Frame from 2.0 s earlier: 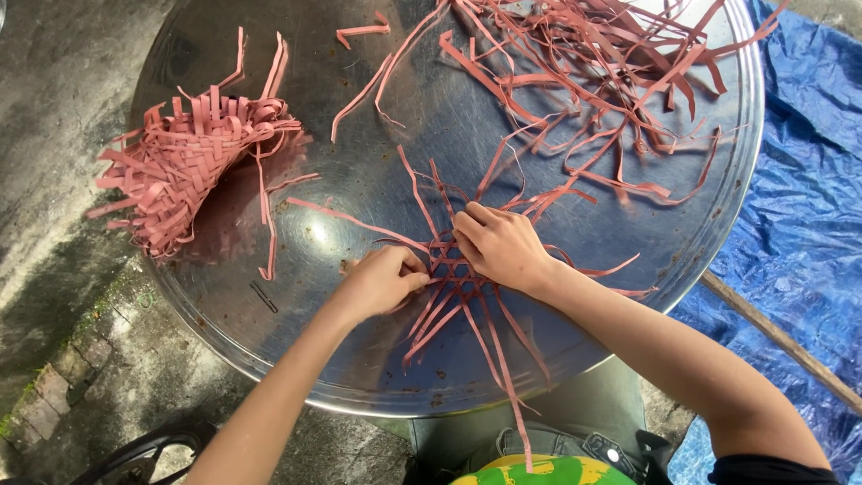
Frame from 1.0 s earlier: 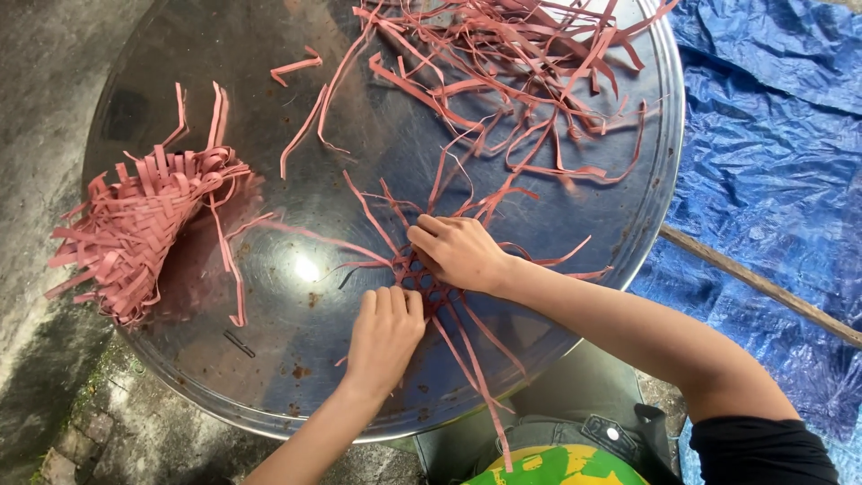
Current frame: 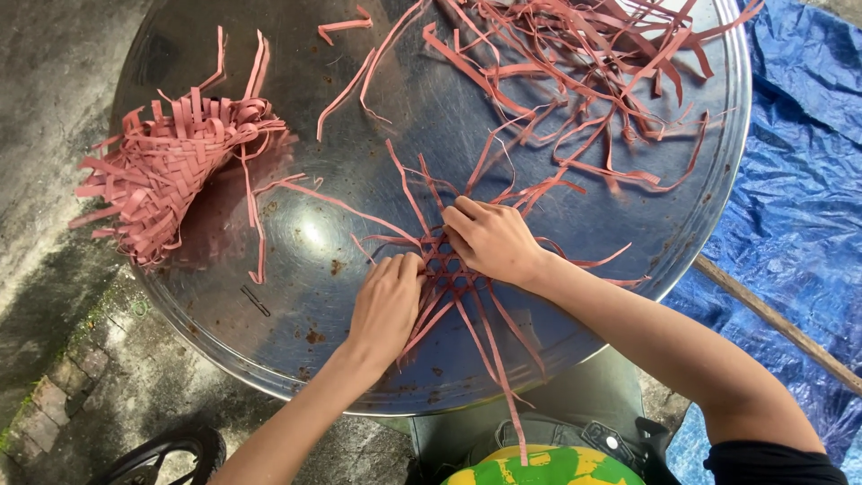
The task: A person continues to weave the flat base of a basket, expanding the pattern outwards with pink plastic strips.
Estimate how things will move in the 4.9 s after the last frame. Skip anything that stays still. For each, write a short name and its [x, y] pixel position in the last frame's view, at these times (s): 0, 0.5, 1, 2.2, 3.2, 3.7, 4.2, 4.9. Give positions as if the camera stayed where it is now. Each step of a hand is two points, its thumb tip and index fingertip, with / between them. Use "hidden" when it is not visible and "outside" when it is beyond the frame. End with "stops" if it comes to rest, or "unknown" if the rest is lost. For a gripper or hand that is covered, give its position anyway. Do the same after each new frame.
flat pink woven basket base: [451, 261] [456, 263] [456, 261] [457, 252] [450, 249] [449, 248] [467, 242] [461, 259]
left hand: [418, 281]/[419, 274] [421, 284]/[427, 265] [421, 284]/[423, 261] [433, 264]/[426, 235] [418, 234]/[416, 236] [419, 226]/[413, 233] [439, 243]/[456, 207] [448, 238]/[453, 210]
right hand: [451, 226]/[453, 229] [445, 226]/[459, 226] [445, 228]/[461, 226] [436, 218]/[448, 211] [438, 211]/[450, 208] [440, 213]/[454, 209] [457, 208]/[460, 204] [482, 247]/[489, 243]

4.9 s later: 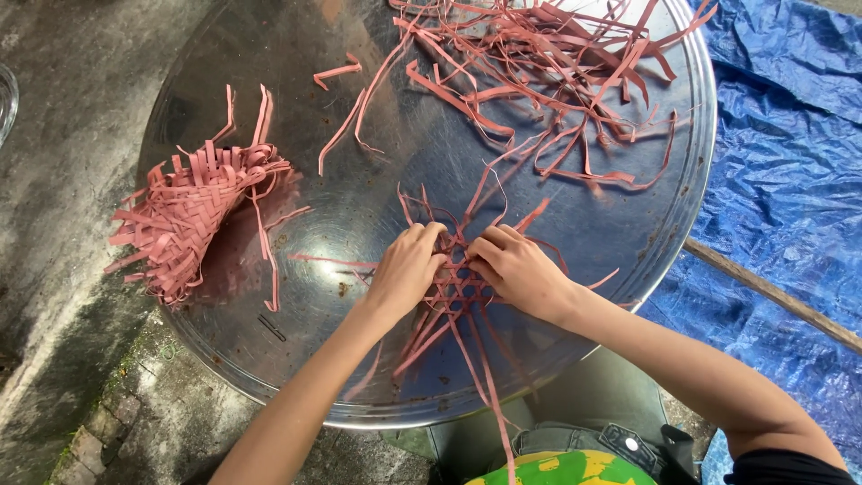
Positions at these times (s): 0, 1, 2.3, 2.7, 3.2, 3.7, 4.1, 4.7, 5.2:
left hand: [441, 259]/[444, 232] [434, 259]/[443, 251] [435, 268]/[446, 263] [441, 269]/[448, 262] [433, 251]/[440, 247] [431, 246]/[437, 247] [435, 249]/[447, 245] [429, 252]/[438, 247] [436, 248]/[437, 234]
right hand: [472, 264]/[478, 260] [455, 235]/[458, 206] [472, 220]/[469, 214] [470, 220]/[462, 215] [459, 247]/[451, 242] [464, 253]/[457, 261] [464, 254]/[456, 263] [464, 255]/[460, 267] [457, 263]/[447, 268]

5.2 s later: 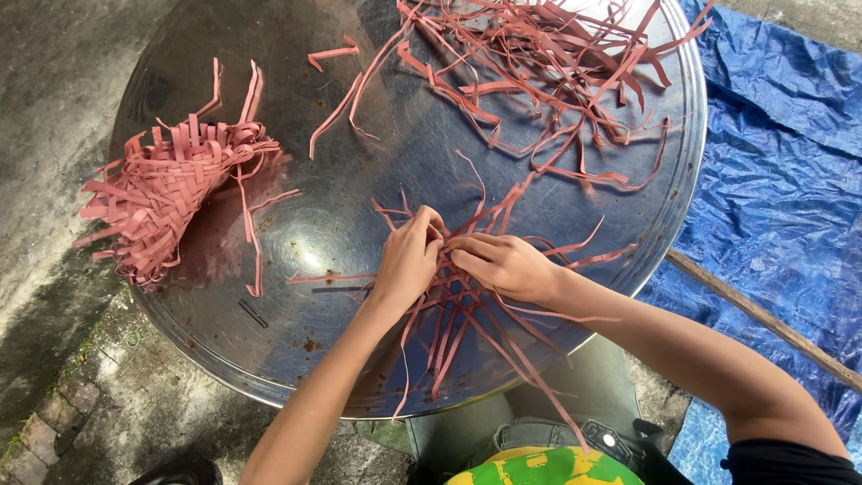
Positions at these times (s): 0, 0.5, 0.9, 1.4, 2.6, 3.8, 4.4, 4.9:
left hand: [439, 241]/[441, 228] [441, 243]/[442, 237] [445, 247]/[450, 241] [450, 245]/[451, 240] [451, 240]/[450, 242] [448, 252]/[453, 241] [449, 254]/[456, 242] [452, 257]/[464, 249]
right hand: [462, 257]/[452, 262] [458, 239]/[459, 224] [459, 243]/[463, 230] [462, 244]/[467, 232] [460, 214]/[463, 221] [468, 249]/[463, 245] [475, 244]/[481, 244] [472, 247]/[489, 248]

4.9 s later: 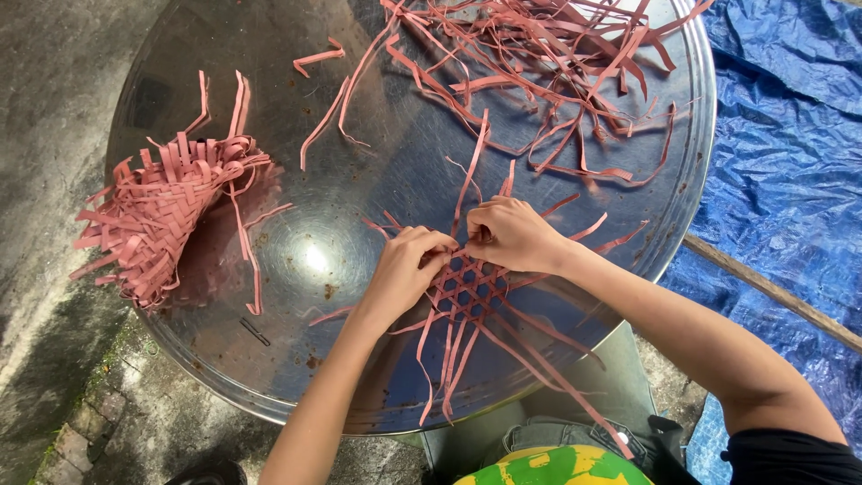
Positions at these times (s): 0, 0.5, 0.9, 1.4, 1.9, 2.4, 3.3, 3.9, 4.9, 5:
left hand: [445, 257]/[457, 249] [447, 256]/[456, 249] [433, 269]/[438, 256] [437, 268]/[439, 258] [441, 265]/[444, 260] [440, 269]/[445, 262] [438, 267]/[449, 253] stops
right hand: [466, 246]/[484, 247] [475, 243]/[473, 228] [480, 271]/[470, 266] [475, 230]/[471, 245] [444, 225]/[440, 214] [486, 273]/[486, 275] [483, 258]/[473, 257] [483, 267]/[464, 263] [475, 244]/[487, 261] [476, 248]/[489, 261]

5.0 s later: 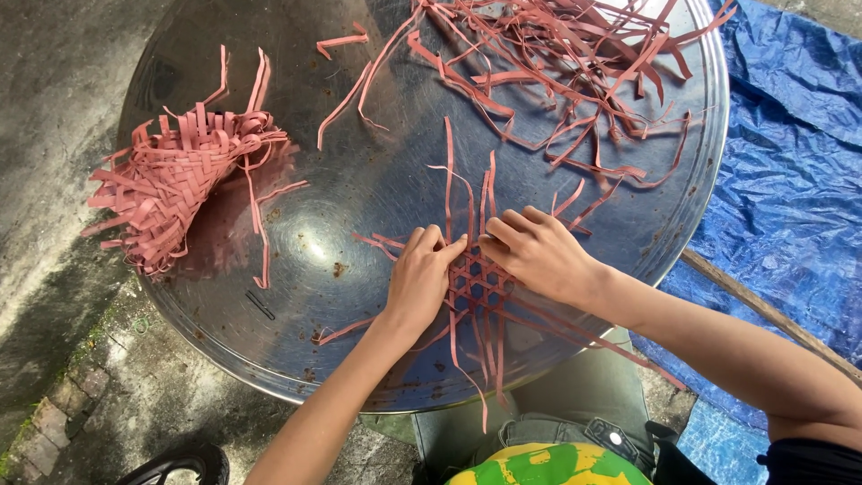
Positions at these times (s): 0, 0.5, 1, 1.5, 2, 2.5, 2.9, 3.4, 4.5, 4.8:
left hand: [446, 258]/[466, 244] [459, 257]/[451, 256] [455, 260]/[455, 258] [449, 258]/[456, 249] [450, 258]/[457, 248] [450, 258]/[447, 258] [441, 254]/[442, 261] [435, 264]/[434, 272] [441, 251]/[442, 248] [438, 254]/[446, 251]
right hand: [494, 238]/[505, 252] [495, 245]/[495, 246] [500, 249]/[507, 263] [501, 254]/[507, 260] [504, 258]/[498, 261] [502, 262]/[496, 258] [502, 257]/[480, 254] [480, 239]/[464, 241] [447, 214]/[468, 207] [452, 205]/[459, 185]

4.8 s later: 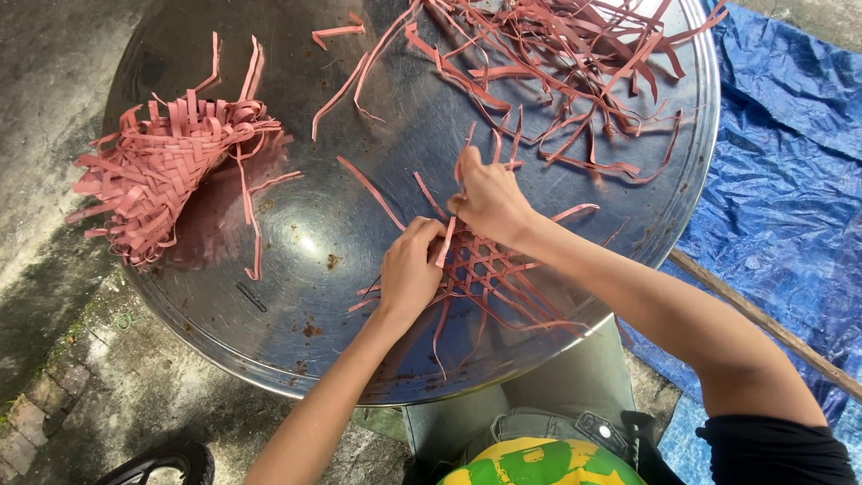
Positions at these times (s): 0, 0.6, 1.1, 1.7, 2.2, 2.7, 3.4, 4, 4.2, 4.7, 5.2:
right hand: [454, 198]/[462, 179] [463, 195]/[480, 175] [483, 213]/[464, 205] [496, 235]/[483, 234] [477, 217]/[476, 214] [474, 248]/[464, 241] [482, 233]/[482, 221] [482, 229]/[493, 242] [477, 225]/[485, 241] [481, 231]/[481, 229] [481, 233]/[479, 234]

